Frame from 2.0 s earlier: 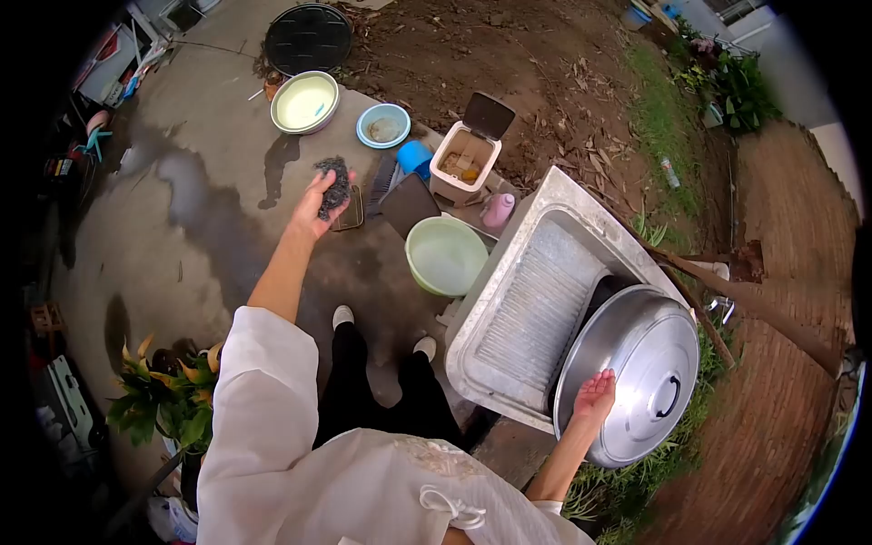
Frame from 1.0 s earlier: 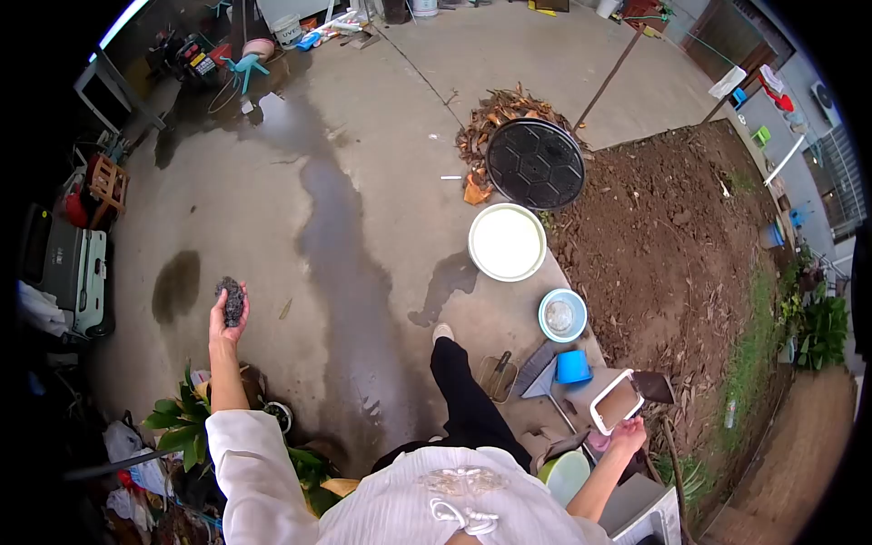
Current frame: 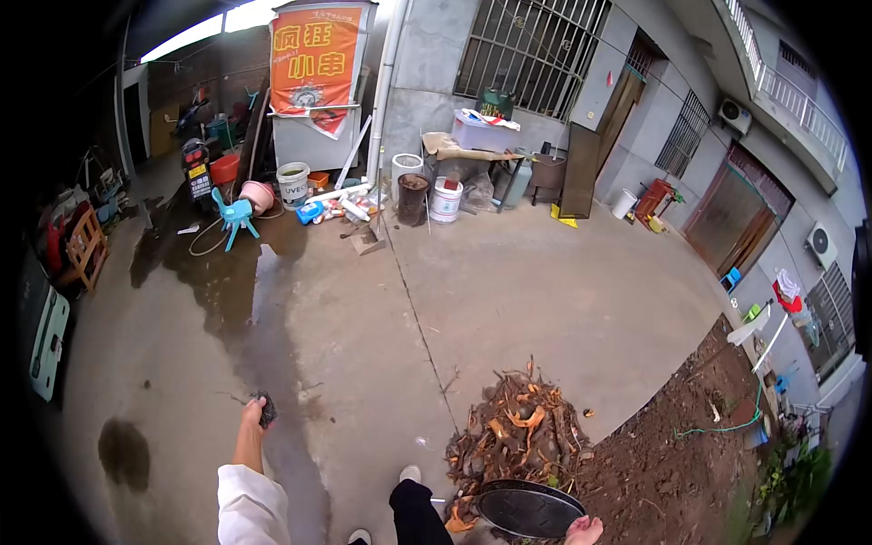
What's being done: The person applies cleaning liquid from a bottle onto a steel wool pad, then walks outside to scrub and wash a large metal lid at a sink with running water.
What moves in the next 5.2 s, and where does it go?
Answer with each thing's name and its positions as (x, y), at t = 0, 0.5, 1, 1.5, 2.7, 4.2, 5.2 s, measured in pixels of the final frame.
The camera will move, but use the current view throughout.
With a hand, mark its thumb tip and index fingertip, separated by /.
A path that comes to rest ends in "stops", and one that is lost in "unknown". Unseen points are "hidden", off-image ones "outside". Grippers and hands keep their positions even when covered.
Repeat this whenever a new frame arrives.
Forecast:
steel wool pad: (264, 407) (282, 305) (440, 233) (512, 187) hidden (610, 158) (588, 135)
plastic strip door curtain: (620, 112) (620, 112) (620, 112) (620, 112) (620, 112) (620, 112) (580, 124)
left hand: (265, 398)/(266, 398) (280, 301)/(279, 301) (446, 233)/(442, 234) (511, 186)/(508, 186) unknown
right hand: (597, 519)/(591, 519) (606, 404)/(601, 405) (635, 326)/(633, 324) (640, 302)/(638, 300) unknown

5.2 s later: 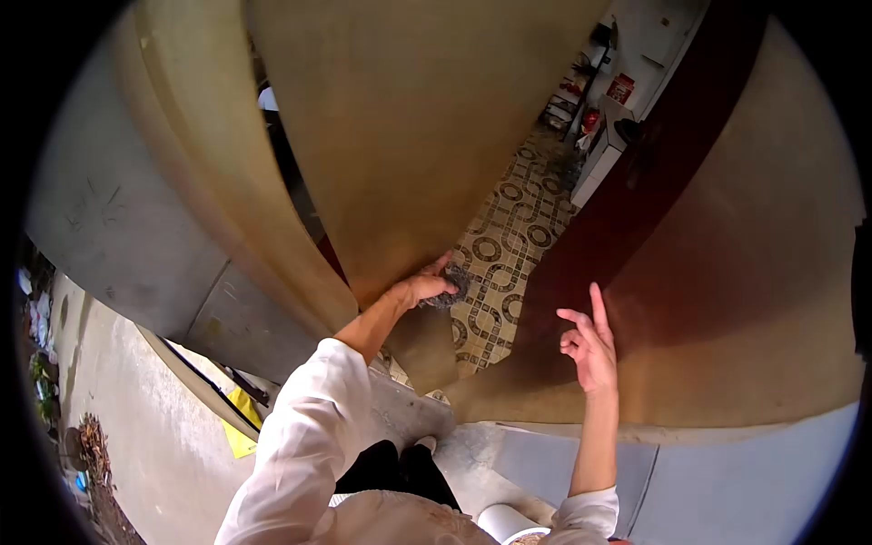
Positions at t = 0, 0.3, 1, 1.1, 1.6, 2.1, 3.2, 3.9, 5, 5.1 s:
steel wool pad: (448, 285) (377, 233) (318, 227) (311, 230) hidden hidden (479, 213) (377, 125) (370, 115) (370, 117)
plastic strip door curtain: (422, 191) (272, 168) (298, 123) (359, 101) hidden hidden (357, 85) stops
left hand: (455, 291)/(452, 251) (386, 229)/(368, 202) (320, 225)/(301, 206) (315, 224)/(301, 212) (383, 148)/(381, 152) (386, 117)/(386, 119) (475, 216)/(476, 220) (369, 124)/(367, 126) (357, 116)/(356, 116) (356, 116)/(354, 117)
right hand: (581, 316)/(594, 288) (678, 312)/(683, 295) (595, 285)/(583, 292) (560, 275)/(551, 282) (571, 285)/(564, 287) (540, 191)/(538, 191) (394, 37)/(390, 41) (344, 77)/(341, 82) (340, 109)/(343, 118) (339, 109)/(343, 118)

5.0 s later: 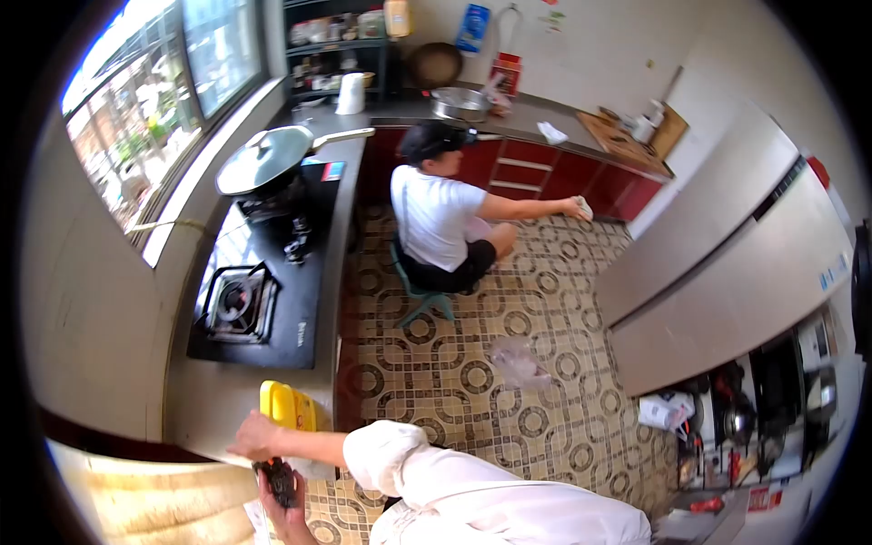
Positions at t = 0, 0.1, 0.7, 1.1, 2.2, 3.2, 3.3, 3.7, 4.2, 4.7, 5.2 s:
steel wool pad: (279, 481) (279, 481) hidden hidden (272, 462) (271, 464) (270, 463) (264, 461) (269, 462) (258, 482) (266, 498)
left hand: (257, 470)/(265, 462) (256, 469)/(264, 460) (271, 438)/(279, 429) (303, 414)/(312, 404) (254, 456)/(265, 449) (253, 458)/(262, 449) (253, 457)/(262, 448) (247, 455)/(255, 445) (252, 455)/(261, 445) (240, 477)/(249, 469) (247, 493)/(254, 483)
right hand: (232, 450)/(253, 447) (231, 450)/(252, 447) (247, 441)/(253, 424) (255, 436)/(259, 418) (230, 427)/(250, 426) (233, 424)/(250, 420) (232, 424)/(252, 424) (230, 424)/(250, 423) (237, 420)/(257, 418) (231, 423)/(247, 423) (228, 419)/(244, 421)

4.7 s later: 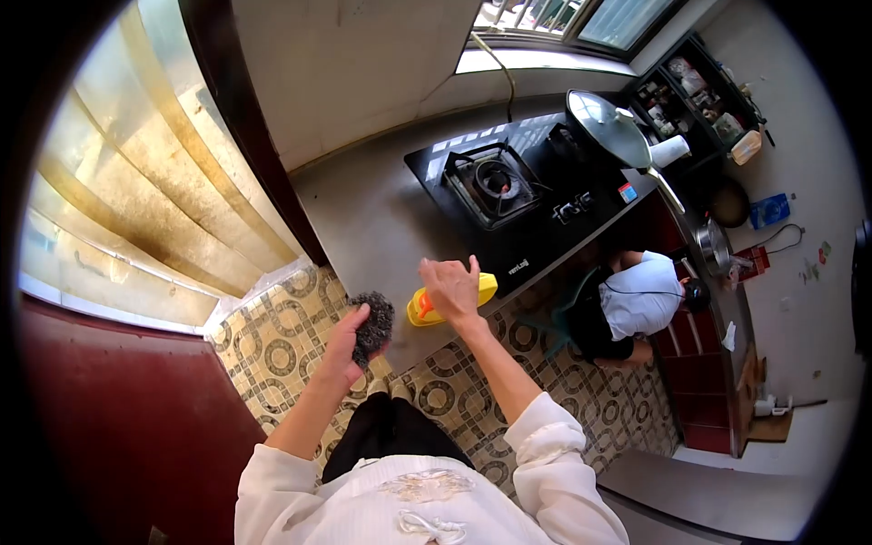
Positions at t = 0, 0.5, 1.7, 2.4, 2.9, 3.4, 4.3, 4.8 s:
steel wool pad: (372, 326) (358, 342) (160, 373) (146, 213) (114, 179) (73, 239) (139, 104) (231, 20)
plastic strip door curtain: (143, 191) (143, 191) (143, 191) (130, 164) (156, 188) (144, 173) hidden hidden
left hand: (363, 304)/(377, 307) (346, 319)/(365, 321) (148, 365)/(156, 358) (136, 211)/(143, 206) (110, 169)/(116, 167) (68, 237)/(73, 233) (136, 102)/(140, 101) (230, 16)/(235, 15)
right hand: (423, 265)/(427, 278) (426, 259)/(426, 273) (140, 272)/(138, 245) (125, 151)/(131, 144) (170, 68)/(171, 71) (225, 17)/(233, 16) outside outside

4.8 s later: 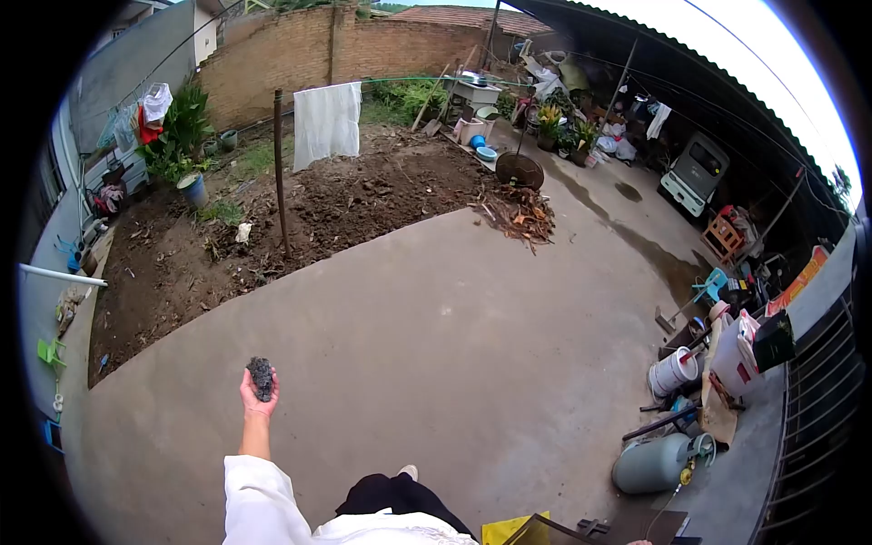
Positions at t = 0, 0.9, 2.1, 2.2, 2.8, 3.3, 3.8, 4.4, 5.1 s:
steel wool pad: (260, 379) (524, 214) (570, 157) (573, 153) (559, 137) (544, 118) (524, 101) (502, 87) (479, 73)
left hand: (251, 361)/(265, 357) (518, 206)/(524, 209) unknown
right hand: (658, 526)/(651, 538) (702, 398)/(705, 401) unknown

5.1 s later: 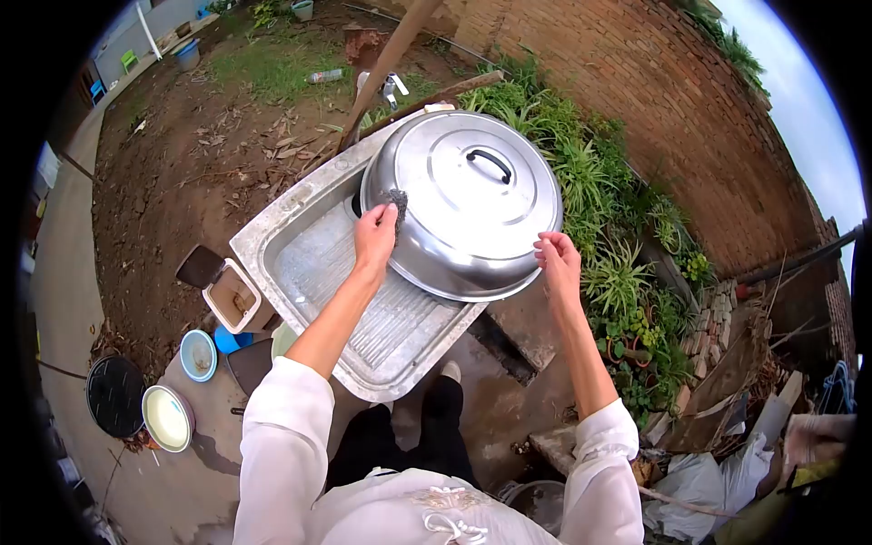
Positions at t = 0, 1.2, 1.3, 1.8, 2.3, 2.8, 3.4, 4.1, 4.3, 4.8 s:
steel wool pad: (395, 206) (422, 154) (432, 147) (485, 175) (454, 218) (383, 246) (362, 183) (416, 148) (437, 180) (460, 181)
left hand: (393, 208)/(395, 210) (435, 173)/(422, 153) (440, 166)/(428, 147) (485, 188)/(478, 168) (448, 231)/(435, 205) (387, 245)/(377, 239) (370, 194)/(365, 193) (421, 159)/(406, 138) (444, 192)/(428, 165) (456, 188)/(453, 163)
right hand: (542, 240)/(538, 236) (480, 156)/(485, 163) (480, 156)/(486, 164) (488, 152)/(484, 156) (478, 157)/(486, 165) (480, 155)/(489, 164) (479, 154)/(488, 163) (475, 166)/(490, 166) stops

